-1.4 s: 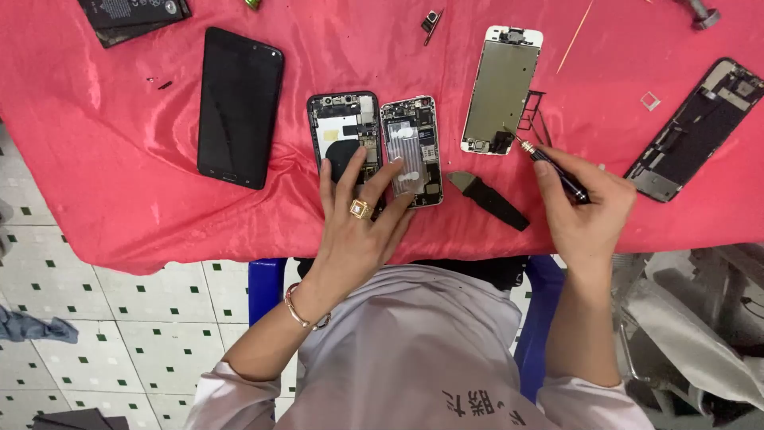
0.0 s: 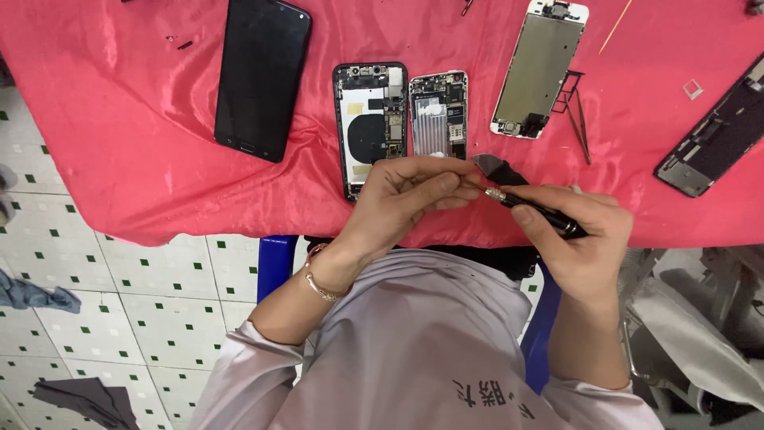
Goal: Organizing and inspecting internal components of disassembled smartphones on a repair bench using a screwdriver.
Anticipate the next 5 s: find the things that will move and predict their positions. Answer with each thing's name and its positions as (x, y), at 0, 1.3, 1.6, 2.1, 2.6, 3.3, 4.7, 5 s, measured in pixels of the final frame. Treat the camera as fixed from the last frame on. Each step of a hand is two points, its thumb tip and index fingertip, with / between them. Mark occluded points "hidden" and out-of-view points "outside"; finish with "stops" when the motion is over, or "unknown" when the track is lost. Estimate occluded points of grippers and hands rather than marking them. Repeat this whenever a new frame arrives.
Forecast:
black precision screwdriver: (525, 207) (531, 235) (534, 237) (514, 240) (487, 220) (499, 202) (477, 216) (475, 227)
open black phone chassis: (371, 129) (371, 129) (371, 129) (371, 129) (371, 129) (372, 128) (390, 135) (368, 127)
left hand: (453, 181)/(474, 169) (458, 211)/(465, 181) (468, 217)/(472, 186) (455, 229)/(463, 212) (429, 230)/(420, 170) (391, 183)/(395, 175) (361, 162)/(351, 130) (347, 162)/(343, 133)
right hand: (515, 204)/(511, 189) (521, 230)/(521, 215) (517, 233)/(518, 223) (490, 241)/(497, 211) (477, 226)/(478, 206) (486, 202)/(492, 184) (465, 215)/(466, 203) (464, 229)/(469, 217)

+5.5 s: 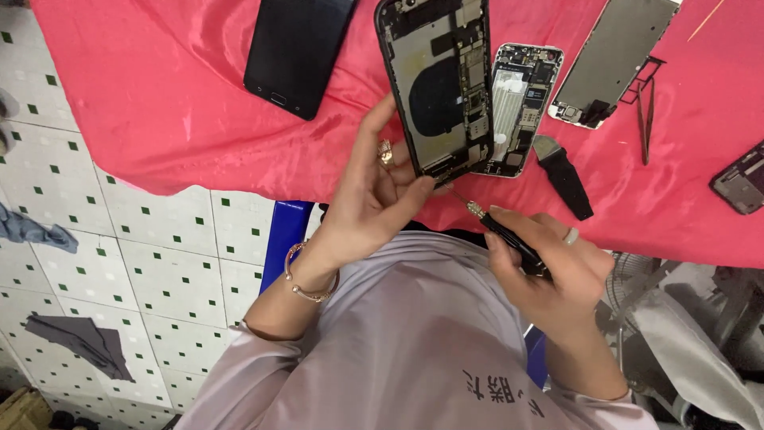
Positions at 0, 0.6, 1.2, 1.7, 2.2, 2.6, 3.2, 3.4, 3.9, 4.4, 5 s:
black precision screwdriver: (504, 234) (500, 233) (498, 233) (497, 233) (506, 211) (509, 223) (531, 243) (550, 252) (556, 268) (556, 327) (532, 307)
open black phone chassis: (438, 86) (438, 93) (439, 94) (448, 96) (410, 66) (419, 61) stops
left hand: (418, 185)/(394, 107) (439, 193)/(435, 143) (442, 193)/(438, 144) (444, 193)/(439, 152) (424, 161)/(382, 80) (426, 182)/(439, 144) (458, 205)/(463, 179) (472, 227)/(471, 209) (476, 246)/(477, 231) (465, 295)/(479, 284) (450, 302)/(464, 300)
right hand: (489, 227)/(495, 223) (486, 226)/(491, 212) (487, 224)/(489, 213) (488, 225)/(487, 212) (498, 205)/(500, 194) (493, 219)/(500, 208) (509, 241)/(520, 229) (529, 249)/(536, 234) (532, 267)/(531, 240) (532, 326)/(531, 318) (514, 298)/(511, 275)

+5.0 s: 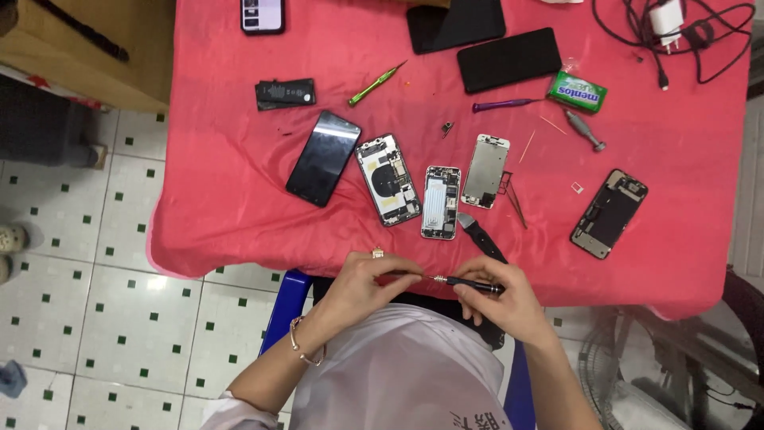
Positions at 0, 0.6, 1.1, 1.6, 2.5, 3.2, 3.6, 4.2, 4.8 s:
black precision screwdriver: (466, 283) (461, 269) (443, 238) (418, 225) (404, 220) (399, 218) stops
left hand: (416, 280)/(423, 273) (410, 273)/(418, 266) (405, 220)/(408, 207) (411, 247)/(396, 205) (401, 245)/(386, 205) (397, 242)/(382, 202) (395, 242)/(380, 203) (392, 240)/(374, 204) (390, 245)/(379, 211)
right hand: (458, 290)/(453, 274) (451, 272)/(446, 265) (432, 238)/(434, 229) (410, 226)/(412, 218) (398, 221)/(398, 216) (393, 221)/(391, 214) (392, 220)/(390, 213) (391, 216)/(396, 215) (383, 227)/(400, 211)

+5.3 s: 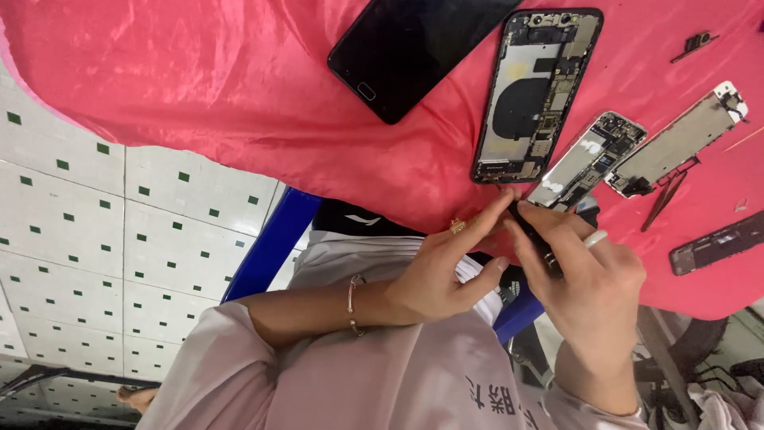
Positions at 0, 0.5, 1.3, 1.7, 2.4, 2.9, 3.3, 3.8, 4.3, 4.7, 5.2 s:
black precision screwdriver: (530, 232) (529, 226) (524, 212) (519, 214) (507, 213) (511, 211) (514, 208) (517, 205) stops
left hand: (501, 259)/(511, 195) (485, 245)/(478, 180) (478, 238)/(470, 161) (478, 237)/(468, 158) (476, 237)/(464, 159) (476, 234)/(464, 158) (476, 232)/(467, 155) stops
right hand: (515, 222)/(526, 211) (502, 222)/(530, 201) (506, 206)/(540, 211) (504, 203)/(534, 213) (493, 201)/(518, 205) (499, 204)/(523, 200) (508, 199)/(523, 197) (500, 194)/(538, 211) (497, 204)/(530, 188) (501, 197)/(524, 183) (503, 196)/(535, 196)

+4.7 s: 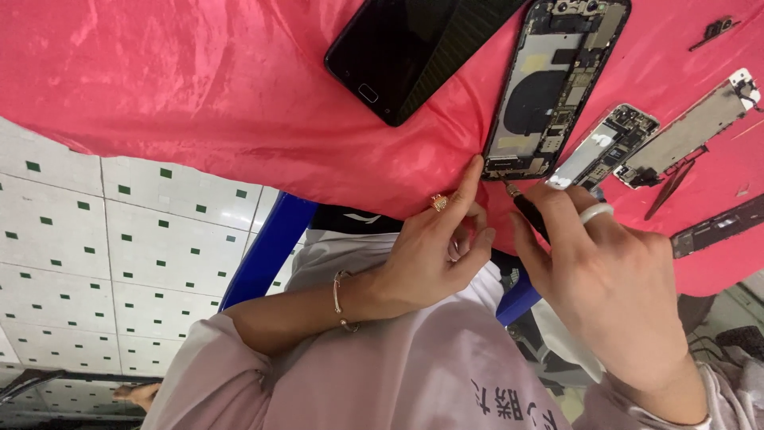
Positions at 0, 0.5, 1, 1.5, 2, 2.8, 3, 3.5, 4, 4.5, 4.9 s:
black precision screwdriver: (530, 214) (531, 211) (531, 212) (531, 212) (534, 210) (629, 159) (649, 166) (716, 226) (680, 280) (667, 302) (654, 304)
open black phone chassis: (553, 90) (553, 90) (551, 90) (552, 90) (552, 89) (572, 102) (587, 114) (663, 154) (630, 222) (663, 345) (654, 298)
left hand: (490, 237)/(480, 159) (490, 238)/(480, 160) (489, 238)/(480, 161) (490, 237)/(479, 161) (487, 238)/(479, 159) (508, 238)/(501, 166) (523, 222)/(521, 178) (620, 237)/(575, 273) (633, 281)/(648, 280) (672, 351)/(660, 332) (654, 339)/(622, 347)
right hand: (515, 206)/(540, 191) (517, 204)/(551, 204) (518, 202)/(534, 184) (515, 207)/(550, 218) (523, 208)/(542, 201) (627, 157)/(633, 153) (648, 167)/(648, 165) (714, 226)/(728, 215) (651, 262)/(675, 247) (624, 270)/(651, 278) (616, 269)/(638, 284)

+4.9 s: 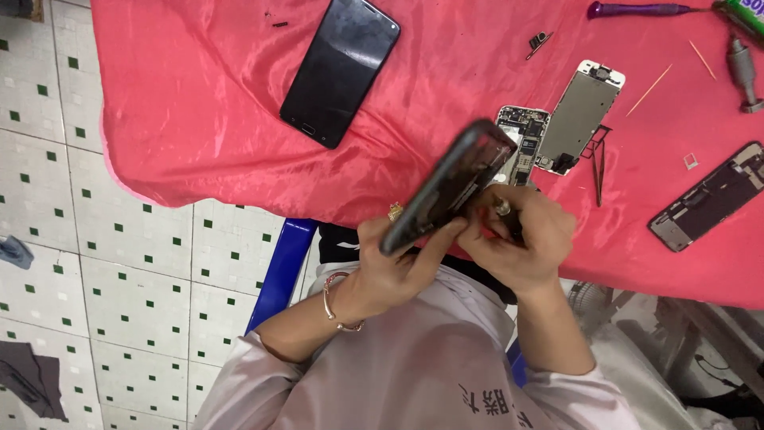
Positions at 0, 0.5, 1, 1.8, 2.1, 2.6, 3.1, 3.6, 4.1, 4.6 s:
black precision screwdriver: (510, 220) (509, 220) (507, 236) (507, 237) (503, 235) (503, 233) (508, 230) (591, 227) outside outside
open black phone chassis: (451, 185) (445, 145) (403, 133) (408, 149) (415, 159) (423, 171) (427, 185) (489, 153) (685, 169) outside
left hand: (464, 217)/(451, 233) (449, 219)/(451, 215) (435, 212)/(437, 202) (435, 208)/(440, 212) (435, 209)/(443, 203) (439, 211)/(442, 209) (445, 214)/(447, 206) (503, 198)/(506, 184) (701, 169)/(738, 133) outside
right hand: (477, 200)/(483, 201) (475, 205)/(482, 204) (488, 230)/(492, 215) (494, 229)/(490, 222) (496, 227)/(491, 222) (488, 231)/(502, 220) (494, 231)/(501, 218) (554, 223)/(591, 203) outside outside

